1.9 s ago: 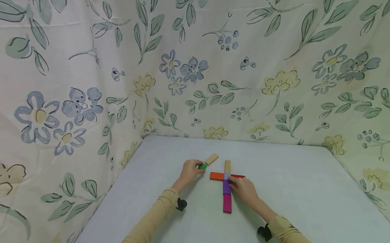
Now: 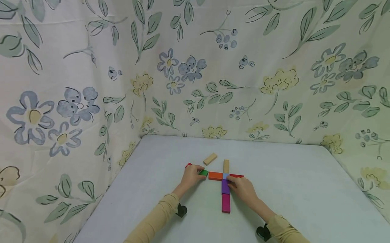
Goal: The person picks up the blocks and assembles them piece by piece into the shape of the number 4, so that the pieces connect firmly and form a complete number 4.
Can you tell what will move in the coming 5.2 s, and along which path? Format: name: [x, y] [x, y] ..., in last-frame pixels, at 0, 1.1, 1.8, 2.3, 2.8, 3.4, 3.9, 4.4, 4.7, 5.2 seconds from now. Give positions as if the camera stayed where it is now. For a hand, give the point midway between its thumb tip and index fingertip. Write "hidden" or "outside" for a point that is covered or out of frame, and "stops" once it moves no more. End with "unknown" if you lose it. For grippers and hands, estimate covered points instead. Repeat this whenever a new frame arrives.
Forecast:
left hand: [205, 175] [206, 175] [208, 168] [208, 154] [206, 154] [206, 162] [207, 161] [210, 160] [210, 162] [208, 160]

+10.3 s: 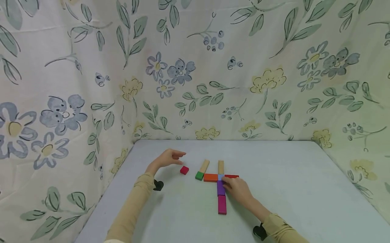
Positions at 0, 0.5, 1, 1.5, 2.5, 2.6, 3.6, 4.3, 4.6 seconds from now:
small crimson block: [184, 170] [184, 170] [184, 170] [184, 170] [194, 150] [195, 148] [205, 150] [208, 154] [208, 155]
left hand: [184, 160] [181, 168] [183, 170] [182, 171] [192, 150] [193, 149] [203, 150] [207, 154] [206, 155]

